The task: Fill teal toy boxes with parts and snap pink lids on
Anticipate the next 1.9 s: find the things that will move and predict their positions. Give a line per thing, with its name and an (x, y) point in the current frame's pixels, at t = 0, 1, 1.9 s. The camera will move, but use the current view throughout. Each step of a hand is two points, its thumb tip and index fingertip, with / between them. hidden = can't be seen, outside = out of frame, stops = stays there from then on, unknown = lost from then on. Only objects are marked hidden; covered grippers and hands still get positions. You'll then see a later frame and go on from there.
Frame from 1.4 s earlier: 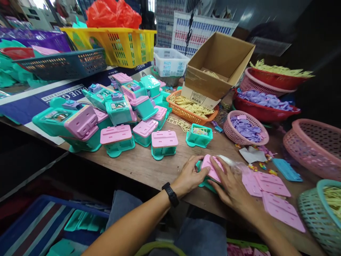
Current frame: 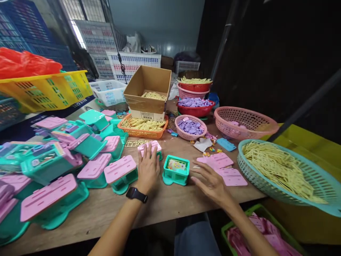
teal toy box: (176, 170) (166, 186) (163, 197)
pink lid: (208, 163) (196, 171) (168, 180)
left hand: (158, 158)/(159, 148) (160, 197)/(151, 173) (162, 191)/(154, 172)
right hand: (197, 174)/(193, 171) (194, 175)/(196, 166) (168, 193)/(158, 177)

